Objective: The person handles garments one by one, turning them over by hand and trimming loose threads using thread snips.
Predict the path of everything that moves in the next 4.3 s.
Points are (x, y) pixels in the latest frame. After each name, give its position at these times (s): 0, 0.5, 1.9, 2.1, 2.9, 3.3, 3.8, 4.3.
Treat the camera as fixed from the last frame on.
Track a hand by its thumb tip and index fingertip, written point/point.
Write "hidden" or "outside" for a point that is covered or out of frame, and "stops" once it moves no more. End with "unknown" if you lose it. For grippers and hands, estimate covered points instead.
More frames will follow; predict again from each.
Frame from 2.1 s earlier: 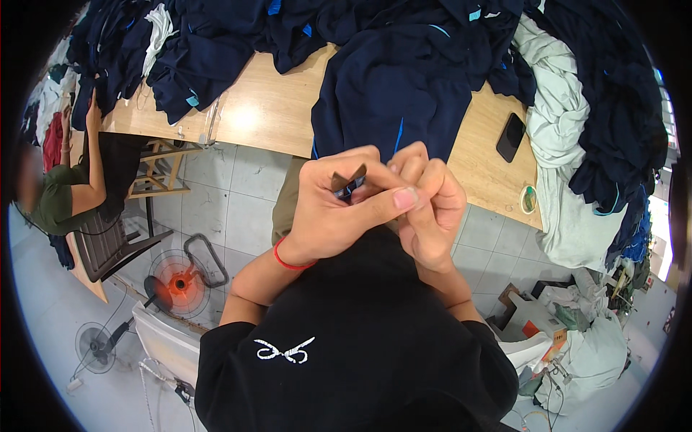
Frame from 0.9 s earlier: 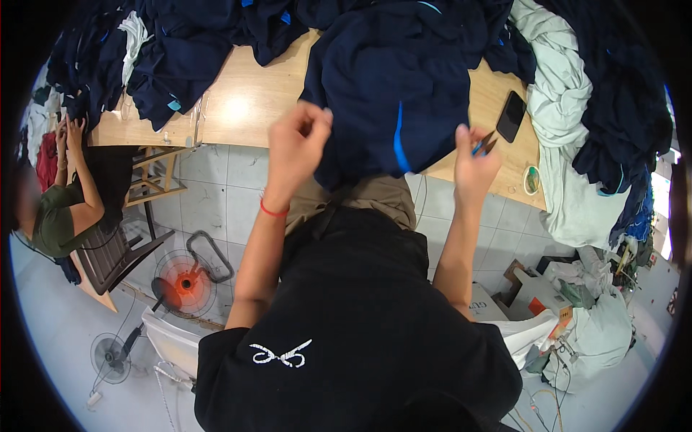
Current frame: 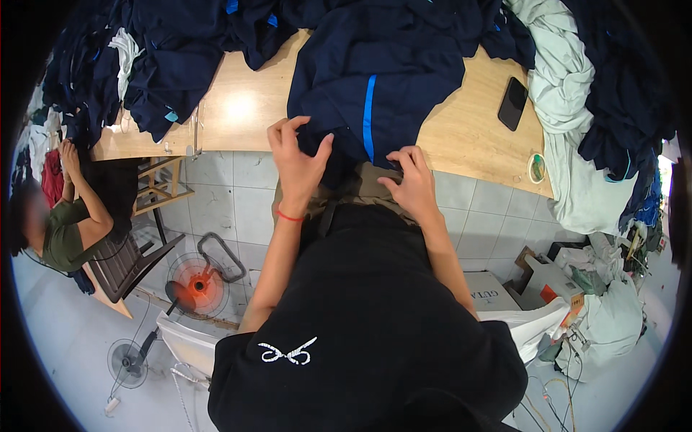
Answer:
blue-handled thread snips: (474, 144) (451, 168) (479, 163) (480, 162) (477, 158) (470, 156) (466, 159) (479, 163)
navy shorts with blue stripes: (370, 95) (369, 94) (362, 96) (363, 95) (373, 115) (370, 107) (375, 109) (372, 99)
left hand: (323, 135)/(308, 122) (280, 125)/(287, 120) (223, 143)/(259, 106) (228, 141)/(263, 99) (274, 170)/(276, 105) (366, 134)/(376, 119) (389, 169)/(382, 174) (366, 142)/(367, 121)
right hand: (391, 172)/(395, 159) (450, 142)/(447, 144) (490, 138)/(483, 114) (486, 141)/(483, 111) (466, 157)/(468, 109) (447, 162)/(440, 119) (445, 159)/(432, 128) (493, 134)/(458, 124)

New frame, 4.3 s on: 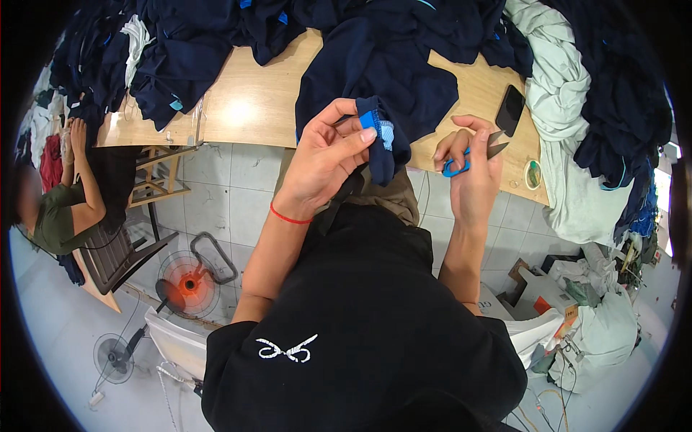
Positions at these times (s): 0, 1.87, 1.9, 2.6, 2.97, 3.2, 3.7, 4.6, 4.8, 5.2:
blue-handled thread snips: (476, 156) (489, 103) (478, 111) (493, 81) (480, 124) (484, 145) (491, 172) (497, 171) (487, 183) (488, 178)
navy shorts with blue stripes: (374, 92) (375, 90) (376, 91) (396, 90) (398, 99) (401, 116) (404, 136) (437, 179) (431, 170) (422, 168)
left hand: (367, 131)/(368, 111) (340, 174)/(324, 156) (345, 178)/(330, 158) (357, 156)/(353, 159) (346, 224)/(336, 215) (349, 261)/(344, 249) (351, 285)/(354, 269) (419, 184)/(419, 188) (416, 180)/(418, 185) (406, 177)/(404, 187)
right hand: (489, 127)/(456, 119) (477, 78)/(480, 68) (467, 91)/(468, 84) (450, 67)/(458, 70) (465, 109)/(467, 101) (466, 129)/(473, 121) (465, 152)/(472, 147) (455, 150)/(447, 138) (435, 188)/(439, 133) (439, 193)/(439, 123)

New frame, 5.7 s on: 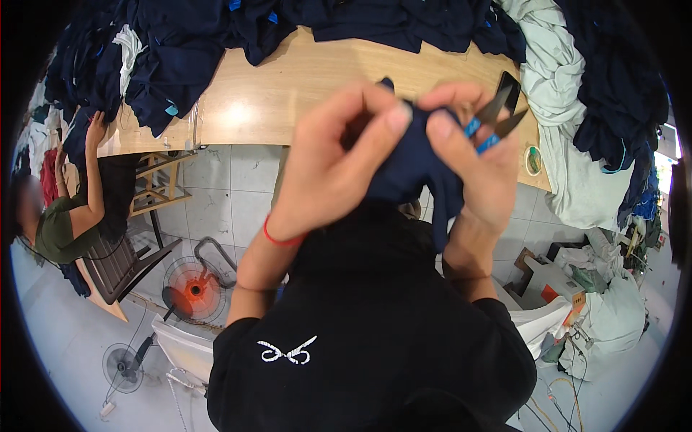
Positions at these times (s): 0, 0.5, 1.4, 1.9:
blue-handled thread snips: (486, 131) (479, 137) (474, 113) (489, 122)
navy shorts with blue stripes: (416, 162) (350, 89) (350, 99) (356, 105)
left hand: (400, 114)/(398, 119) (320, 116)/(322, 108) (250, 113)/(273, 103) (260, 121)/(262, 105)
right hand: (434, 122)/(431, 93) (462, 123)/(457, 119) (456, 100)/(452, 107) (469, 111)/(465, 120)

